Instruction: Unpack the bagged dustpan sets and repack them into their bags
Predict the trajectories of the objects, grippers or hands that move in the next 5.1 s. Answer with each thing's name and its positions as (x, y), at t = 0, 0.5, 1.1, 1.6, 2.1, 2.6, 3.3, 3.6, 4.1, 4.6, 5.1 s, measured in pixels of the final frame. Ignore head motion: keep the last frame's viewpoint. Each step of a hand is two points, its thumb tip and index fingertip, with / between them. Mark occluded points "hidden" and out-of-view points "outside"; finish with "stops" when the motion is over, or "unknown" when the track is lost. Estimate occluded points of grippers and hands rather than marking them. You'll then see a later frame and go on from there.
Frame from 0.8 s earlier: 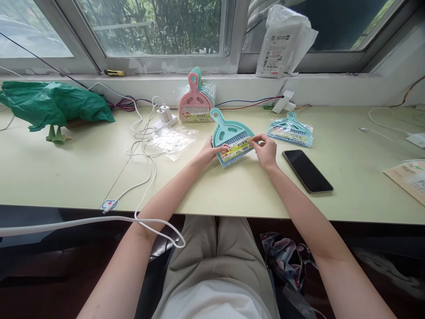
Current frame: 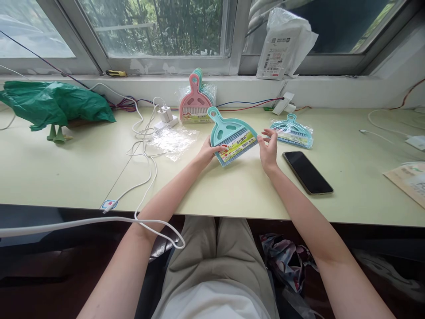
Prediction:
right hand: (260, 136)/(264, 128) (254, 137)/(253, 136) (240, 145)/(237, 145) (238, 148)/(235, 146) (237, 148)/(236, 147) (237, 148)/(237, 148) (238, 148)/(237, 147) (241, 144)/(239, 147) (245, 139)/(238, 147) (239, 145)/(237, 146) (239, 145)/(237, 146)

